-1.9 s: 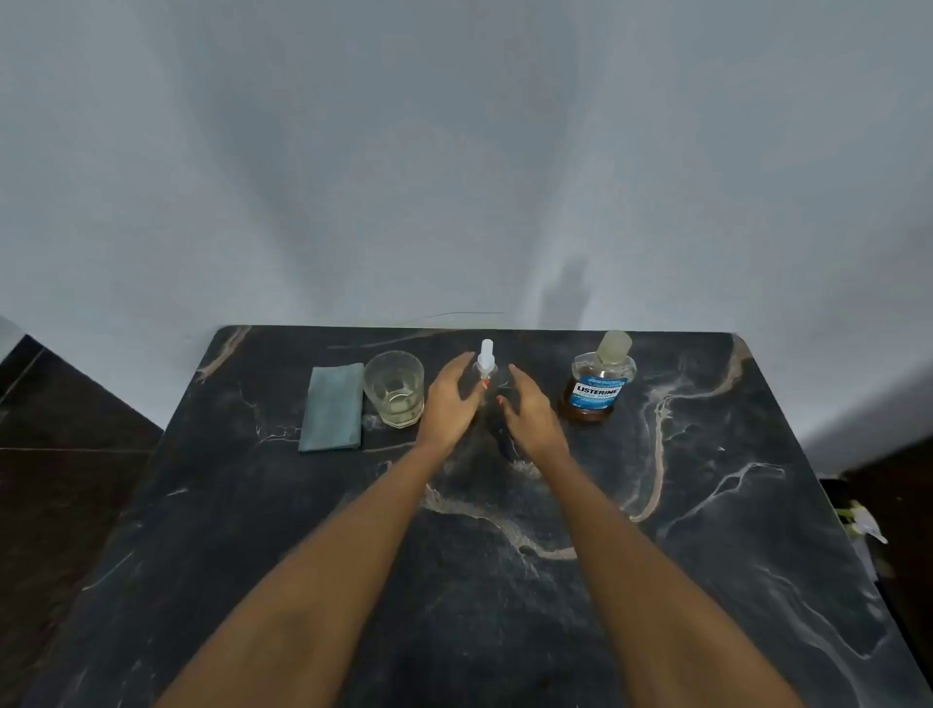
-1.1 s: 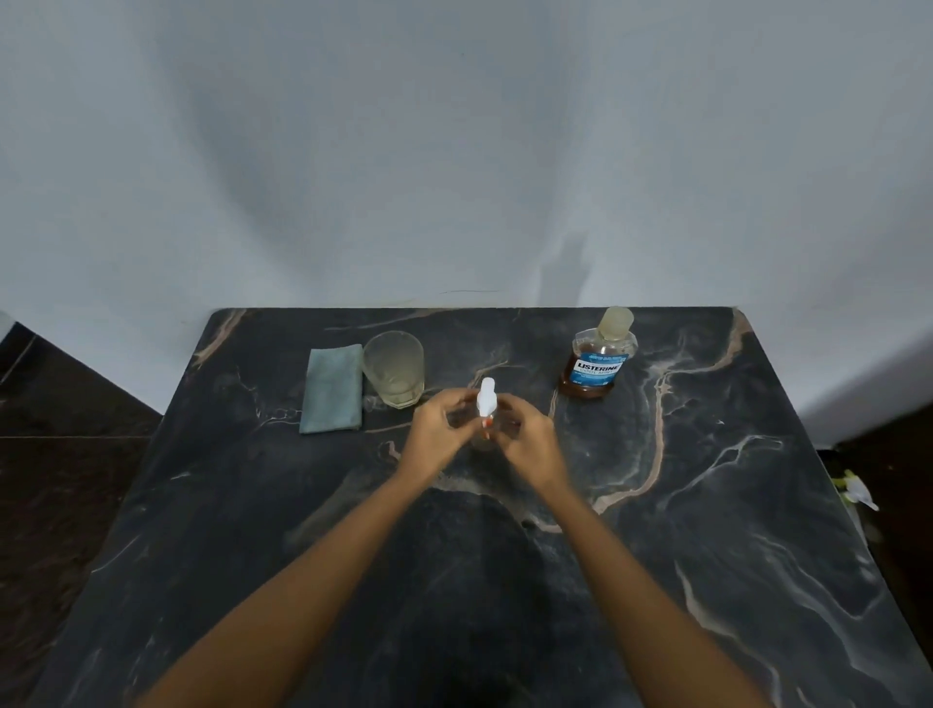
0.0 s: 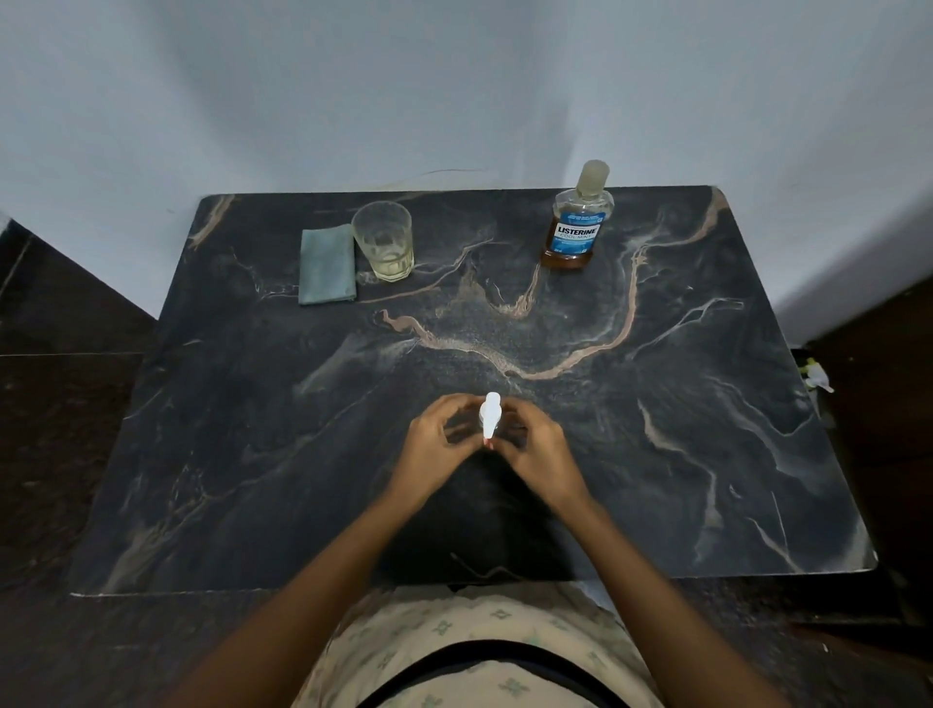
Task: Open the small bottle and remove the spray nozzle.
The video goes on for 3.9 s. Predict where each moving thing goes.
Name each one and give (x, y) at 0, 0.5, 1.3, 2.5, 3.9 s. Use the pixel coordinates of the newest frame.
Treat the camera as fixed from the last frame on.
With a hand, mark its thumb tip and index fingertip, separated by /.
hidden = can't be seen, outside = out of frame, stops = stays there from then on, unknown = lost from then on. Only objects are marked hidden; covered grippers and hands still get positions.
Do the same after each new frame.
white pump nozzle with tube: (490, 415) (491, 414) (496, 408) (494, 415) (572, 376)
right hand: (485, 441)/(492, 402) (484, 434)/(491, 395) (473, 431)/(497, 387) (488, 432)/(489, 395) (566, 383)/(601, 343)

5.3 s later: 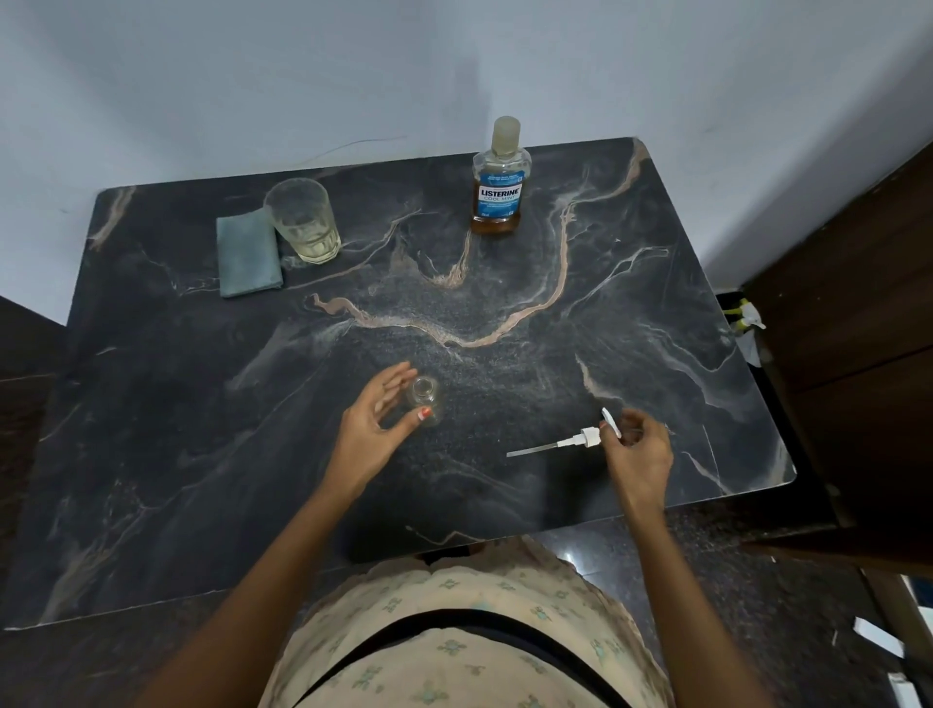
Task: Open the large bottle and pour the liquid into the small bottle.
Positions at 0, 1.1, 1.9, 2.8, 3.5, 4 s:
Listerine mouthwash bottle: (500, 190) (500, 190) (512, 216) (543, 371) (542, 379) (542, 380)
translucent bottle cap: (506, 134) (506, 134) (521, 168) (553, 342) (559, 351) (557, 354)
left hand: (427, 416)/(412, 365) (472, 206)/(456, 171) (499, 220)/(495, 187) (535, 387)/(526, 348) (549, 392)/(535, 348) (546, 390)/(534, 349)
right hand: (605, 424)/(621, 411) (501, 207)/(531, 173) (517, 224)/(532, 180) (543, 386)/(560, 341) (533, 370)/(547, 336) (550, 365)/(532, 335)

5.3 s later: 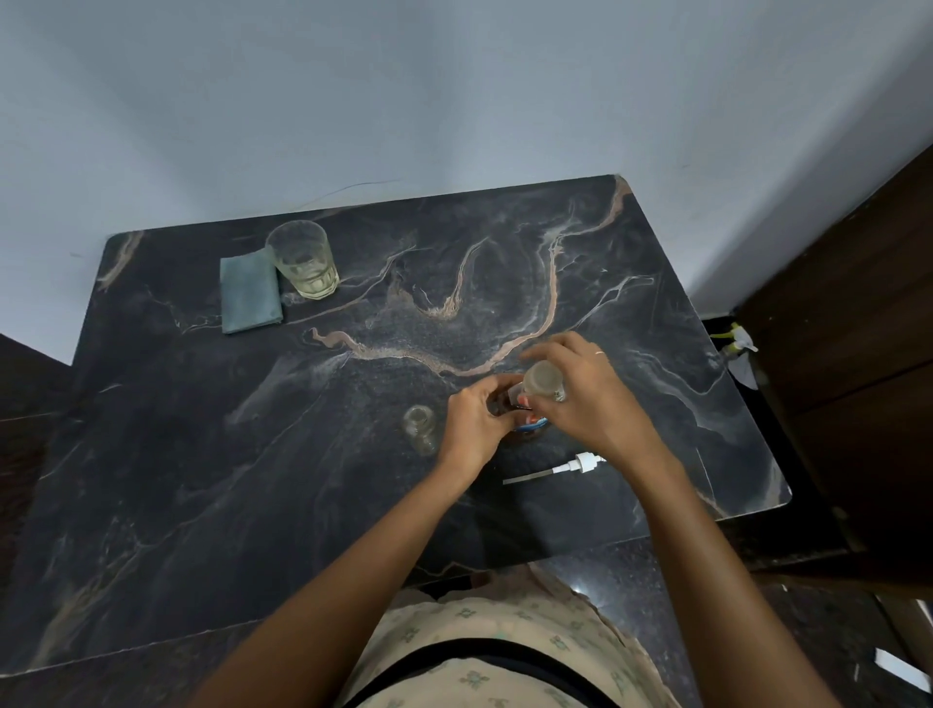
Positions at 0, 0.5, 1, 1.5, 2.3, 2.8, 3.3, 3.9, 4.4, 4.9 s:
small clear bottle: (420, 426) (420, 426) (420, 426) (420, 426) (420, 426) (420, 426) (415, 412) (400, 371) stops
Listerine mouthwash bottle: (531, 409) (535, 403) (534, 404) (534, 404) (532, 402) (533, 403) (522, 397) (507, 308) (515, 283) (517, 273)
translucent bottle cap: (544, 378) (597, 350) (629, 406) (629, 412) stops
left hand: (535, 414)/(522, 375) (532, 418)/(524, 375) (536, 417)/(524, 372) (534, 417)/(522, 372) (534, 417)/(514, 362) (439, 437)/(411, 377) (434, 424)/(421, 386) (436, 395)/(412, 335) stops
right hand: (521, 397)/(519, 356) (587, 358)/(578, 319) (623, 408)/(633, 396) (620, 420)/(638, 412) (521, 427)/(529, 387) (521, 431)/(528, 392) (504, 424)/(518, 378) (485, 323)/(487, 274) (489, 296)/(486, 251) (492, 286)/(489, 241)

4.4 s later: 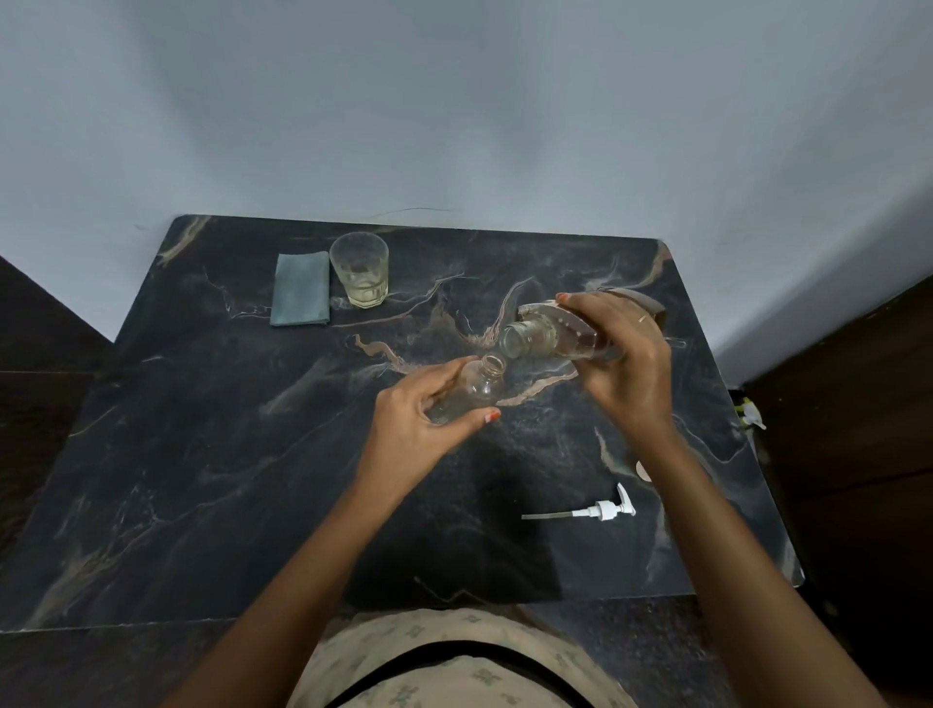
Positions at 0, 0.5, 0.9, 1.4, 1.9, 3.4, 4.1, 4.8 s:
small clear bottle: (468, 388) (470, 390) (470, 394) (470, 395) (472, 399) (475, 409) (477, 406) (482, 398)
Listerine mouthwash bottle: (586, 327) (592, 318) (598, 319) (603, 314) (612, 313) (623, 315) (624, 311) (625, 305)
left hand: (496, 416)/(477, 352) (496, 417)/(478, 354) (498, 418)/(479, 359) (497, 420)/(479, 359) (501, 424)/(483, 365) (504, 434)/(495, 384) (506, 432)/(491, 375) (509, 424)/(498, 368)
right hand: (557, 335)/(565, 294) (564, 326)/(572, 285) (566, 326)/(571, 289) (567, 322)/(575, 288) (577, 315)/(581, 284) (589, 317)/(590, 289) (593, 314)/(590, 288) (593, 306)/(590, 281)

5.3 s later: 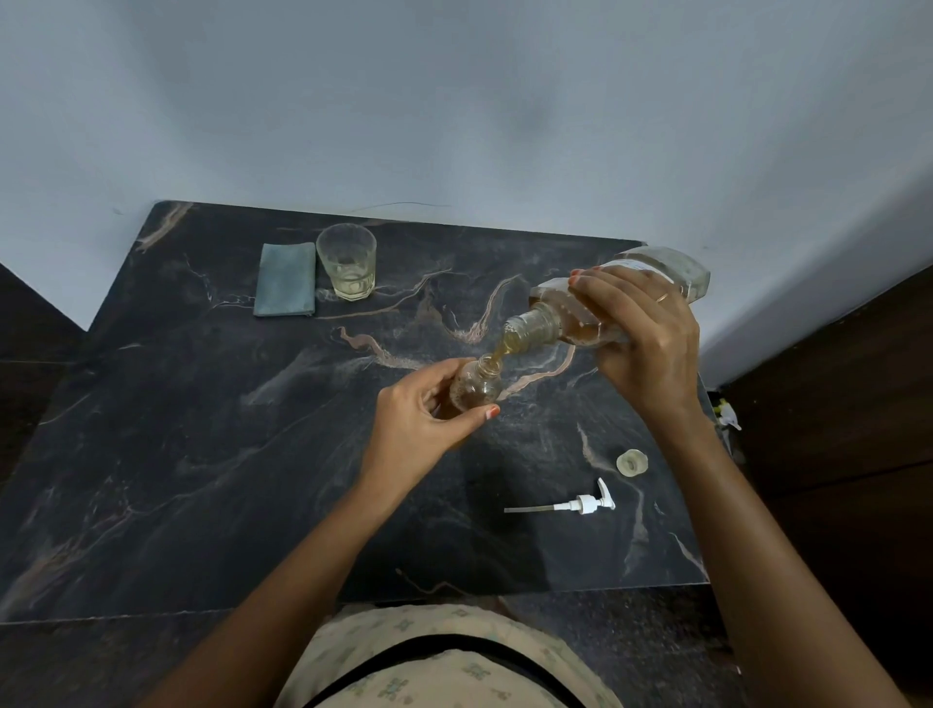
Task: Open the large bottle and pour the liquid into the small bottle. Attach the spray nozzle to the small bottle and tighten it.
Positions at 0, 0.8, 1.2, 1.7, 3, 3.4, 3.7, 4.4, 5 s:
small clear bottle: (469, 388) (473, 389) (473, 386) (477, 385) (449, 423) (447, 432) stops
Listerine mouthwash bottle: (609, 299) (611, 300) (610, 298) (611, 298) (560, 413) (555, 421) stops
left hand: (494, 414)/(485, 357) (497, 416)/(486, 361) (498, 415)/(487, 358) (503, 414)/(492, 358) (465, 451)/(455, 405) (461, 458)/(454, 418) stops
right hand: (578, 301)/(577, 276) (581, 299)/(580, 275) (583, 298)/(579, 274) (582, 296)/(577, 274) (538, 432)/(560, 391) (539, 446)/(558, 402) (540, 446)/(561, 401) (569, 463)/(588, 440) (587, 486)/(615, 499)

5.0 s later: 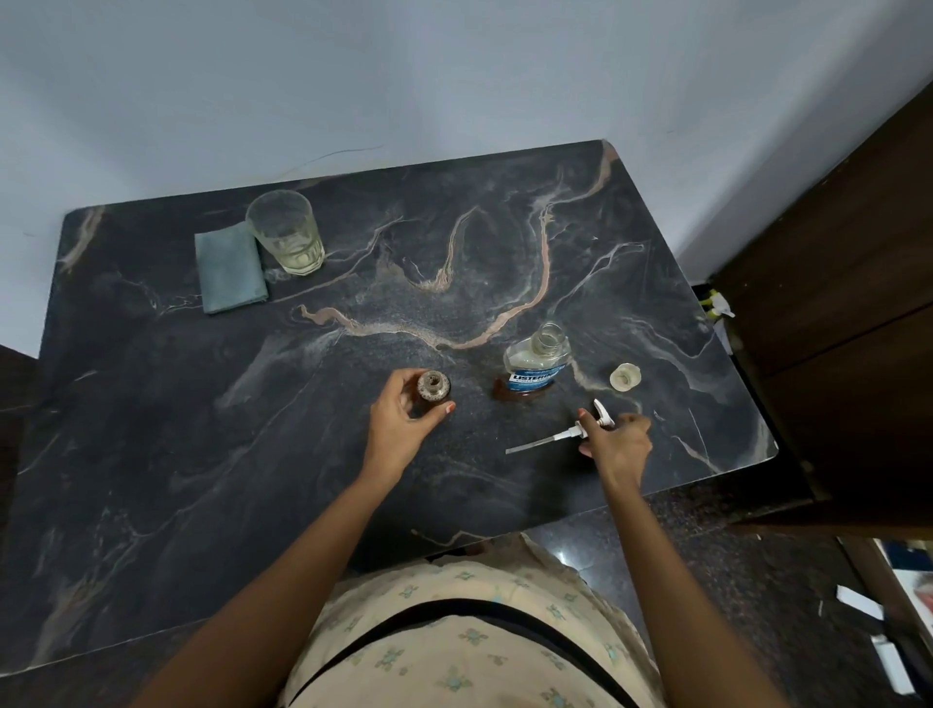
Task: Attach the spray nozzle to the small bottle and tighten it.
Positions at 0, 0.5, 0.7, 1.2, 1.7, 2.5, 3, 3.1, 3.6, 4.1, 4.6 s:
white pump nozzle with tube: (582, 429) (597, 378) (570, 326) (460, 318) (423, 367) (424, 379) stops
right hand: (584, 411)/(613, 417) (599, 356)/(626, 351) (573, 304)/(610, 291) (457, 320)/(477, 284) (430, 379)/(432, 339) (451, 395)/(419, 360) (435, 398)/(431, 351) (442, 395)/(429, 356) (434, 394)/(417, 356) (432, 396)/(417, 358) (429, 401)/(423, 359)

